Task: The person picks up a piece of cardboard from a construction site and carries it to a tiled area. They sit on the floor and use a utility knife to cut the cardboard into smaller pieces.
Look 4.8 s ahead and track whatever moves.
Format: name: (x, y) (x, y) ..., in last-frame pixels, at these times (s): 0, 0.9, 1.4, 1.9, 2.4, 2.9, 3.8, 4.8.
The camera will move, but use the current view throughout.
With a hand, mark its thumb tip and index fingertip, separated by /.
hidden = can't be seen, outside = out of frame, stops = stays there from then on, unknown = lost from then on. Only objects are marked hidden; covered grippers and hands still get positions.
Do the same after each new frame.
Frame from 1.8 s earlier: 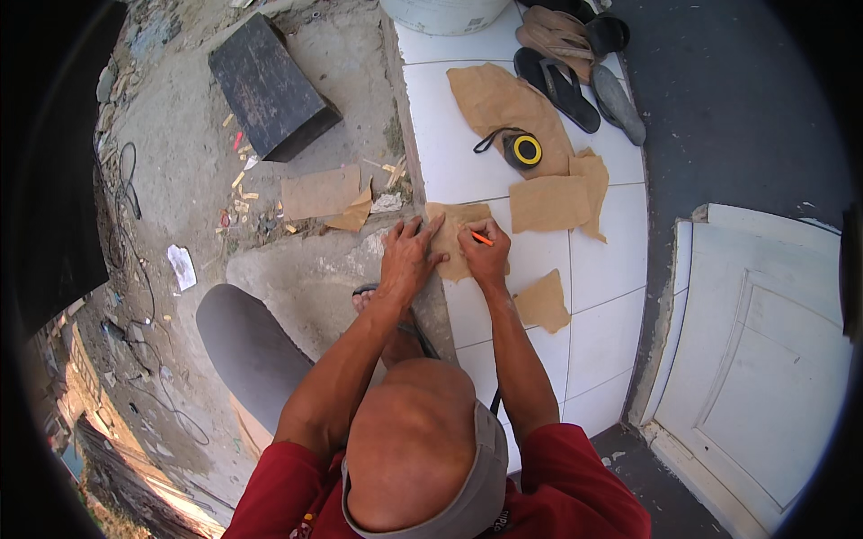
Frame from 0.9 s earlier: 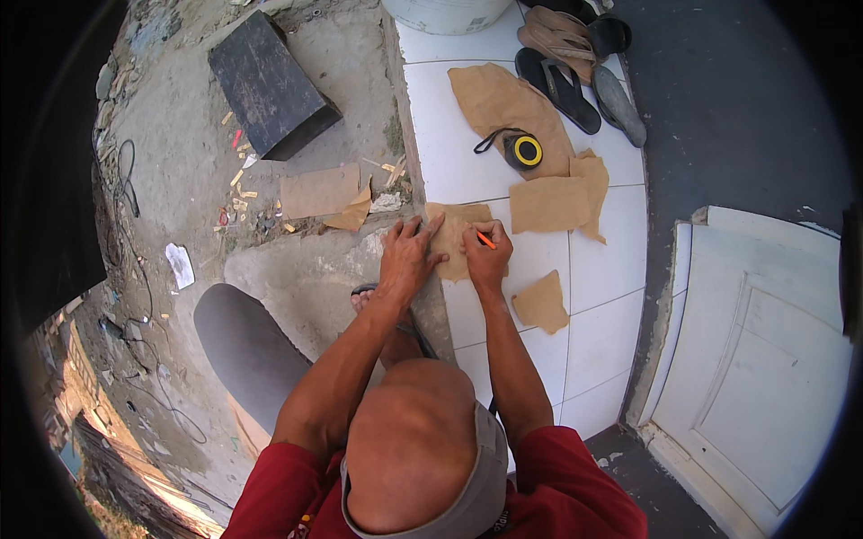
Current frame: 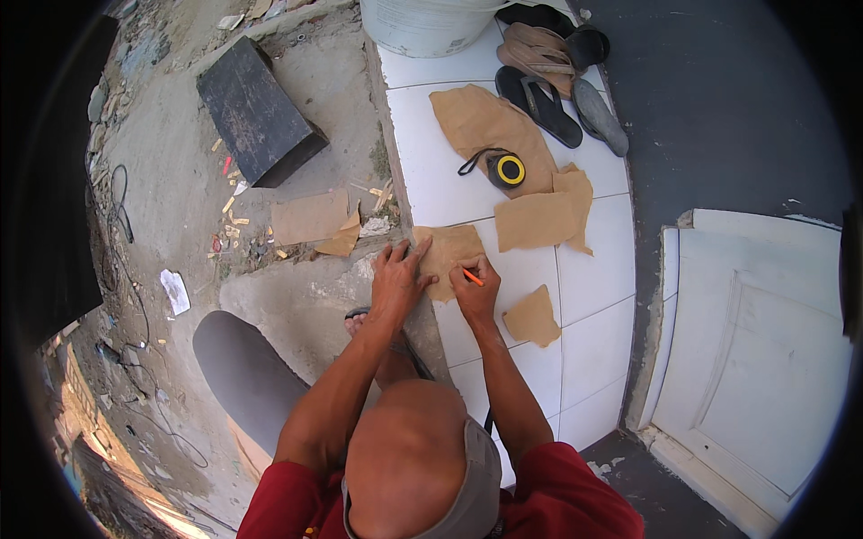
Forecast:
orange pen: (472, 276) (461, 271) (464, 269) (453, 268) (449, 270) (456, 270) stops
right hand: (452, 265)/(460, 268) (446, 258)/(453, 262) stops

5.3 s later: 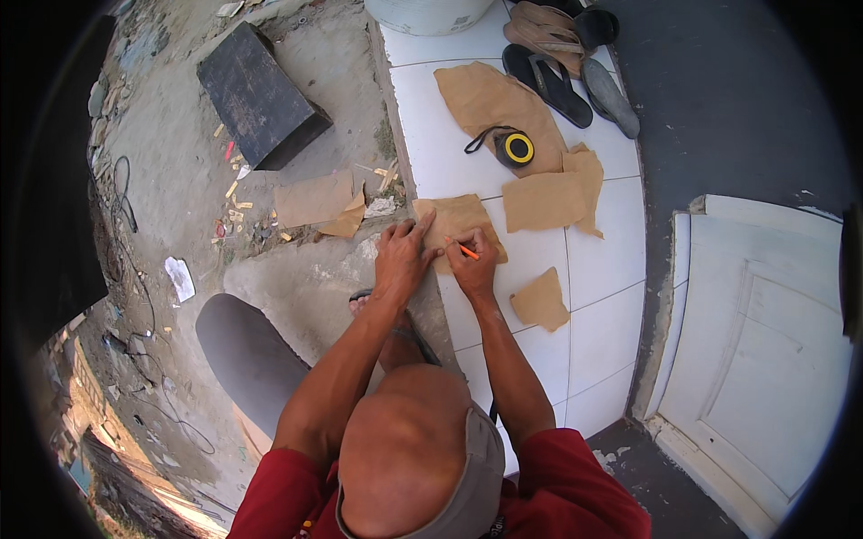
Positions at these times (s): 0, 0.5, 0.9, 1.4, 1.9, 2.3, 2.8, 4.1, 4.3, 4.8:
orange pen: (468, 251) (471, 251) (466, 253) (472, 250) (474, 251) (479, 254) (495, 254) (623, 219) (598, 258) (594, 261)
squarish tan sheet piece: (458, 229) (457, 231) (457, 232) (455, 232) (456, 231) (458, 231) (460, 234) (584, 192) stops
rectangular tan sheet piece: (542, 201) (542, 201) (542, 201) (542, 201) (542, 201) (542, 201) (542, 201) (542, 201) (542, 201) (567, 214)
left hand: (436, 254)/(429, 212) (438, 255)/(430, 213) (438, 255)/(431, 214) (438, 256)/(430, 214) (437, 256)/(429, 213) (438, 256)/(430, 214) (434, 254)/(428, 212) (425, 247)/(397, 205) (422, 251)/(396, 208) (429, 255)/(404, 214)
right hand: (450, 241)/(457, 246) (450, 242)/(458, 245) (447, 245)/(455, 246) (453, 243)/(460, 245) (456, 242)/(463, 246) (464, 246)/(468, 250) (484, 247)/(496, 231) (600, 214)/(614, 216) (570, 241)/(588, 243) (574, 234)/(575, 236)

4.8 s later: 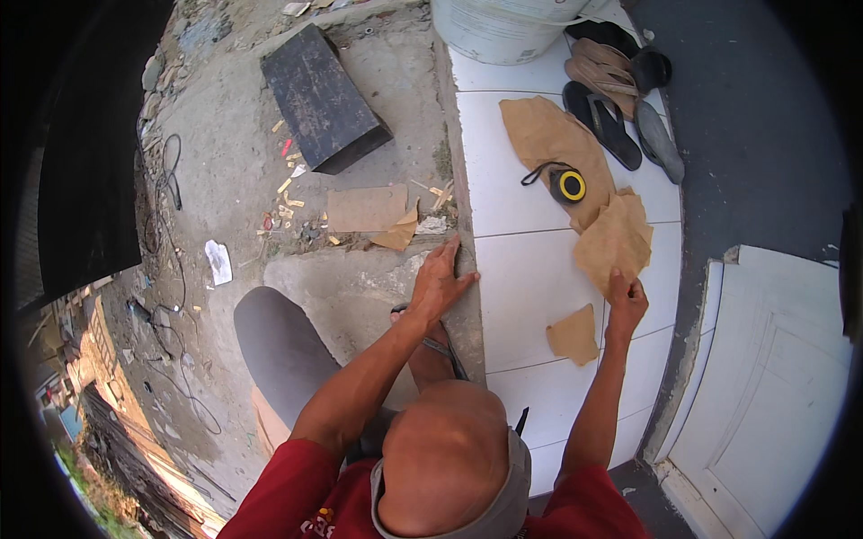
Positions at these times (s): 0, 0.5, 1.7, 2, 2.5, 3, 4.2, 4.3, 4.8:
orange pen: (629, 298) (626, 300) (534, 299) (577, 240) (590, 174) (601, 179) (518, 257) (524, 254) (525, 224)
small tan sheet piece with pointed corner: (573, 336) (573, 336) (492, 296) (487, 283) (491, 275) (492, 270) (490, 260) (490, 257) (495, 265)
tan sheet scrap with narrow tail: (398, 233) (392, 234) (498, 340) stops
yellow and black tape measure: (568, 186) (568, 186) (568, 186) (568, 186) (573, 181) (587, 178) stops
left hand: (473, 277)/(454, 235) (371, 253)/(375, 236) (484, 292)/(479, 280) (463, 279)/(459, 279) (464, 268)/(465, 266) (470, 261)/(464, 254) (465, 256)/(453, 259) (468, 254)/(454, 259) (474, 253)/(457, 253)
right hand: (614, 270)/(614, 272) (609, 282)/(626, 283) (509, 296)/(520, 297) (545, 236)/(572, 224) (555, 183)/(591, 158) (557, 183)/(601, 164) (510, 260)/(517, 245) (517, 258)/(524, 242) (519, 222)/(520, 207)

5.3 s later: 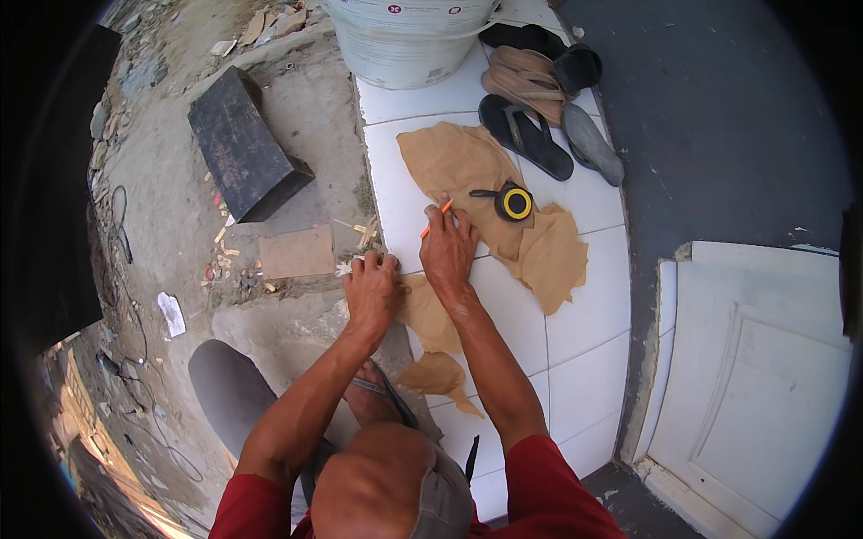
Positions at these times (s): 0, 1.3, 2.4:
orange pen: (437, 218) (457, 297) (438, 304)
small tan sheet piece with pointed corner: (427, 310) (427, 299) (428, 288)
right hand: (431, 230)/(433, 210) (439, 285)/(440, 272) (423, 296)/(429, 296)

